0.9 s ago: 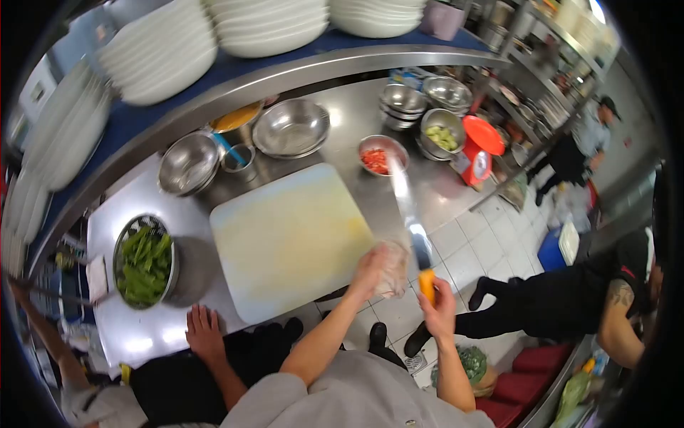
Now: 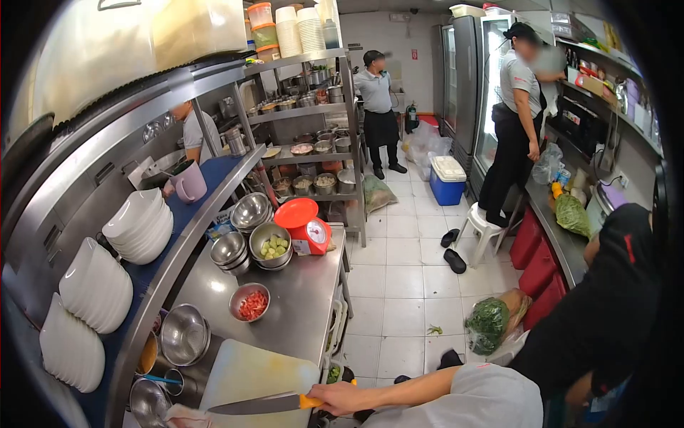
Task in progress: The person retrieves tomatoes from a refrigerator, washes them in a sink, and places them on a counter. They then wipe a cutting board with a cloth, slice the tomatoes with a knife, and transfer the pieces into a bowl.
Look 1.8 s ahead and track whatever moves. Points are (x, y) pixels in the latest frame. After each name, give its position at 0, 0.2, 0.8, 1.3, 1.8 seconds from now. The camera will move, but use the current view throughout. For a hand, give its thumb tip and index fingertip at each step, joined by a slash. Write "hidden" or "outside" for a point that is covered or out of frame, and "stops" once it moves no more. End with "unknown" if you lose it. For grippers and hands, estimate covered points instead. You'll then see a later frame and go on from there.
knife with orange handle: (273, 404) (267, 388) stops
white cleaning cloth: (186, 416) (205, 419) (232, 355) (304, 298) (335, 194)
steel bowl of chopped tomatoes: (250, 303) (250, 303) (256, 301) (383, 252) (438, 199)
left hand: (182, 407)/(187, 403) (211, 415)/(205, 412) (239, 373)/(222, 368) (294, 311)/(279, 304) (380, 174)/(376, 174)
right hand: (319, 408)/(307, 396) (302, 391)/(294, 385) (270, 296)/(273, 303) (399, 249)/(398, 255) (449, 206)/(447, 209)

